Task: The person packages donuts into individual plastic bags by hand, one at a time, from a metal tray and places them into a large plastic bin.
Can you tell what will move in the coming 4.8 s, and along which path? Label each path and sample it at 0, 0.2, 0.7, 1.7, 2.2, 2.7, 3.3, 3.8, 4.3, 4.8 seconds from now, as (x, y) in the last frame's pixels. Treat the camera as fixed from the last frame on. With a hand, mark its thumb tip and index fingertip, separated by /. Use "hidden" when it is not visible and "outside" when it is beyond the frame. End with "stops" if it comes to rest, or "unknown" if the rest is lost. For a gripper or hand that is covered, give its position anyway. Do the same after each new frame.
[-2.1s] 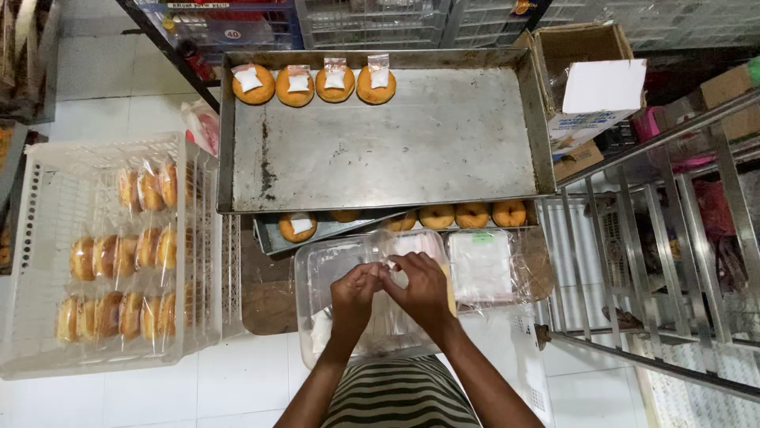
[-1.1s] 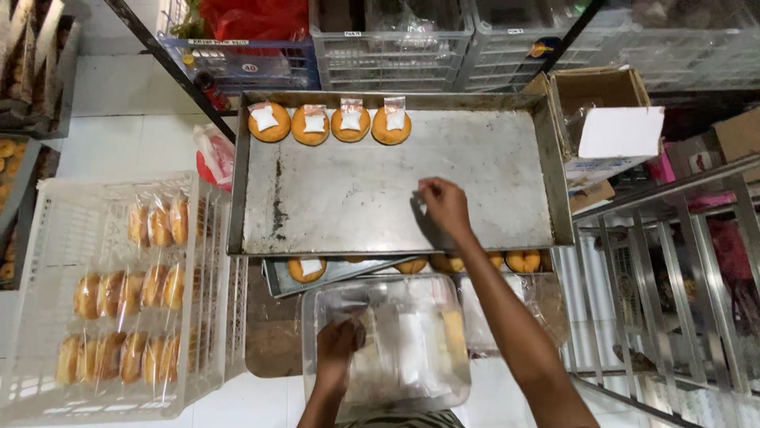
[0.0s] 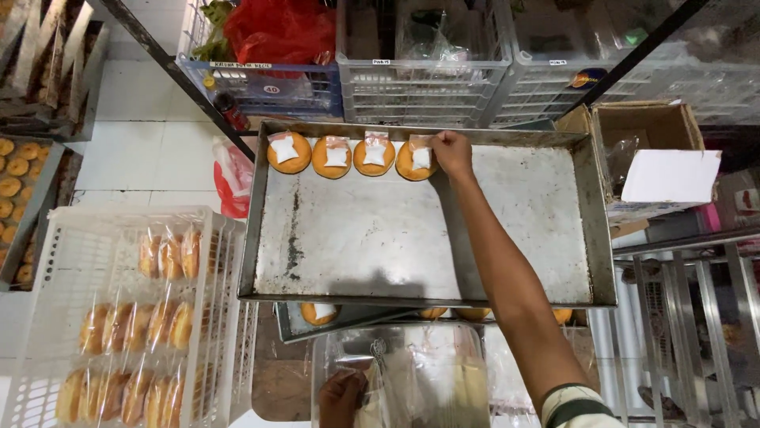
donut with white sugar sachet: (416, 160) (413, 161) (413, 162) (434, 242) (387, 423) (396, 427) (397, 405) (403, 404) (397, 395) (388, 387)
clear plastic bag: (362, 371) (362, 373) (359, 373) (350, 363) (365, 387) (369, 403) (386, 407) (393, 402) (394, 396) (390, 390)
left hand: (358, 377)/(362, 376) (359, 374)/(360, 380) (357, 378)/(359, 384) (363, 380)/(352, 366) (371, 395)/(362, 375) (371, 419)/(364, 415) outside/(383, 406) outside/(401, 409) outside/(409, 407) outside/(412, 407)
right hand: (432, 138)/(432, 145) (429, 140)/(427, 145) (418, 147)/(428, 150) (449, 243)/(442, 226) (404, 422)/(389, 407) outside/(392, 412) (402, 421)/(396, 424) (401, 415)/(399, 396) (409, 404)/(402, 407) (403, 420)/(401, 402)

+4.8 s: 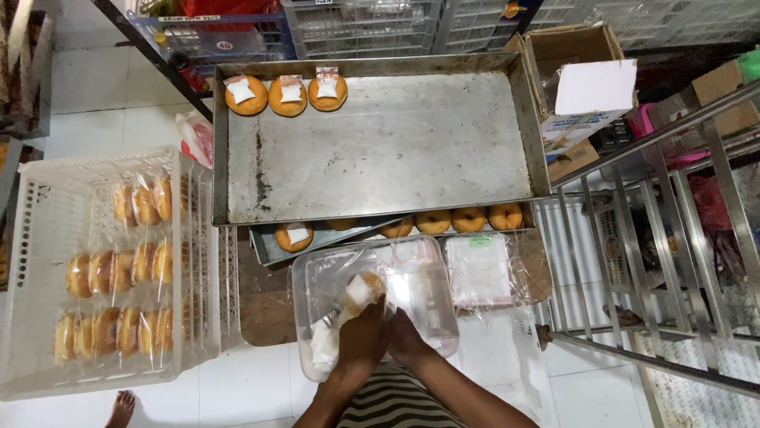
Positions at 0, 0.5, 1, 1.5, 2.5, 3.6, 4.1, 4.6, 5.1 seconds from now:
donut with white sugar sachet: (363, 292) (372, 286) (411, 271) (390, 279) (373, 286) (372, 296) (359, 292) (375, 319) (378, 322)
clear plastic bag: (363, 291) (372, 286) (411, 274) (390, 281) (373, 278) (370, 284) (358, 281) (373, 310) (377, 312)
left hand: (384, 325)/(382, 295) (395, 335)/(389, 320) (365, 316)/(358, 289) (377, 296)/(388, 271) (361, 279)/(367, 259) (307, 278)/(342, 244) (290, 277)/(317, 240) (334, 286)/(356, 254) (337, 292)/(360, 260)
right hand: (379, 319)/(377, 307) (391, 304)/(387, 293) (431, 285)/(424, 290) (396, 307)/(396, 300) (395, 279)/(393, 264) (423, 252)/(415, 249) (402, 260)/(405, 279) (363, 272)/(360, 256) (391, 223)/(386, 227)

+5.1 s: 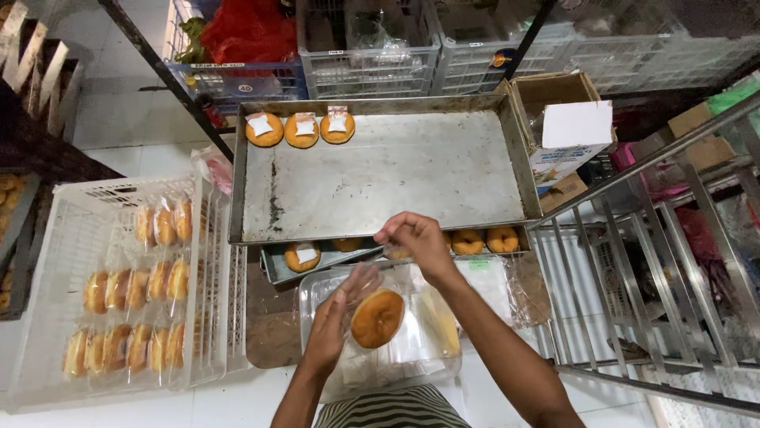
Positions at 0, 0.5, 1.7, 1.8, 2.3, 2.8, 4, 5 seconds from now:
donut with white sugar sachet: (378, 319) (361, 310) (360, 294) (367, 295) (368, 295) (366, 302) (344, 309) (189, 257)
clear plastic bag: (376, 309) (360, 302) (358, 289) (364, 290) (364, 294) (364, 301) (344, 305) (188, 255)
left hand: (340, 289)/(361, 262) (312, 276)/(333, 250) (304, 271)/(323, 248) (317, 281)/(327, 256) (295, 309)/(314, 305) (358, 309)/(351, 261) (345, 310)/(349, 293) (173, 284)/(167, 258)
right hand: (389, 229)/(385, 233) (452, 204)/(448, 207) (395, 259)/(388, 265) (404, 257)/(399, 259) (416, 255)/(411, 264) (389, 275)/(401, 285) (382, 279)/(388, 286) (378, 257)/(368, 253)

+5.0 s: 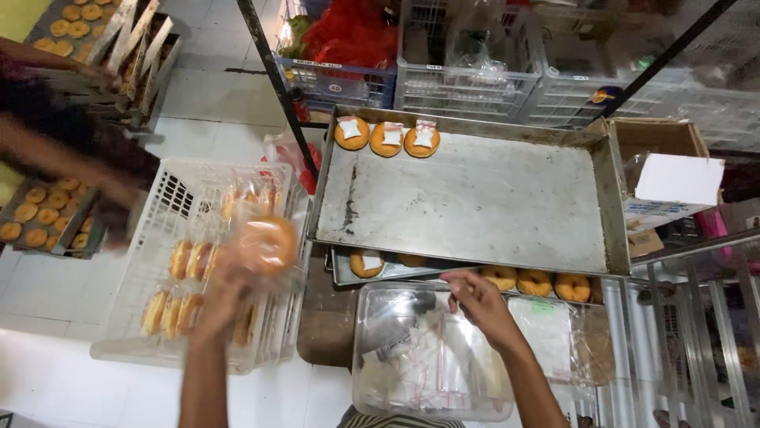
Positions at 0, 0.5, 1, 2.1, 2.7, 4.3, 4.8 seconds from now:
donut with white sugar sachet: (266, 244) (199, 199) (216, 198) (210, 205) stops
clear plastic bag: (266, 243) (199, 198) (217, 196) (210, 203) stops
clear plastic bag: hidden hidden (391, 312) (391, 312) (402, 334) (386, 346) (386, 345)
left hand: (254, 270)/(251, 243) (202, 207)/(177, 191) (220, 211)/(202, 190) (412, 342)/(410, 338) (398, 329)/(400, 327) (380, 360)/(379, 351) unknown
right hand: (453, 286)/(442, 279) (476, 325)/(465, 318) (483, 342)/(472, 337) (539, 411)/(531, 406) (540, 421)/(543, 412) (437, 138)/(446, 137) (421, 128)/(432, 138)

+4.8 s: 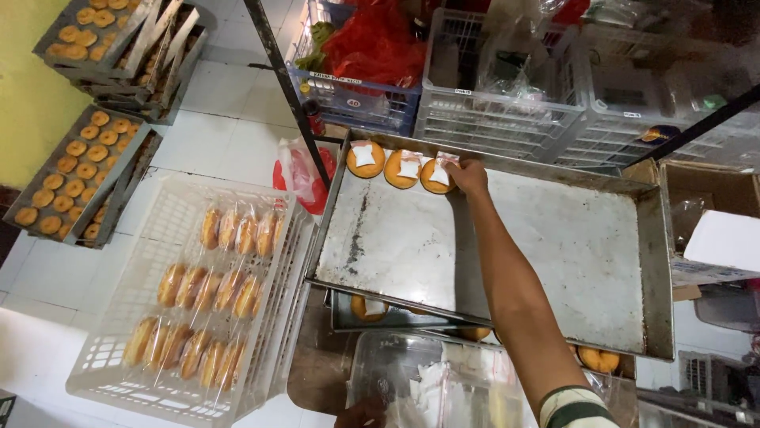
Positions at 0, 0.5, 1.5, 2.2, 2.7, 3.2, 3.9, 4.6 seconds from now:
donut with white sugar sachet: (438, 176) (438, 182) (468, 368) outside outside outside outside outside
clear plastic bag: (384, 398) (384, 397) (375, 377) (379, 390) (391, 415) (406, 420) (412, 412) (414, 404)
right hand: (443, 163)/(454, 173) (439, 176)/(452, 170) (480, 367)/(475, 345) outside/(422, 418) outside/(419, 423) outside/(425, 424) outside outside/(423, 423)

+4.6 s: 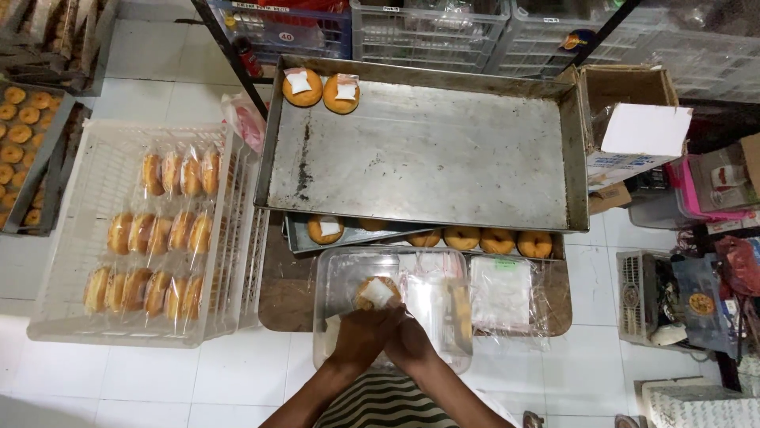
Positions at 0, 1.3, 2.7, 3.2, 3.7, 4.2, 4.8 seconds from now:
donut with white sugar sachet: (378, 296) (374, 299) (373, 277) (389, 299) (367, 288) (368, 295) (374, 314)
clear plastic bag: (378, 294) (374, 297) (373, 275) (387, 289) (364, 276) (367, 282) (373, 307)
left hand: (392, 322)/(402, 306) (369, 271)/(376, 265) (341, 275)/(362, 261) (345, 276)/(375, 256) (308, 261)/(340, 237) (318, 261)/(350, 238) (359, 283)/(378, 270)
right hand: (396, 310)/(386, 305) (403, 320)/(405, 256) (415, 266)/(401, 253) (428, 253)/(413, 261) (407, 281)/(405, 276) (420, 265)/(420, 258) (379, 265)/(379, 257)

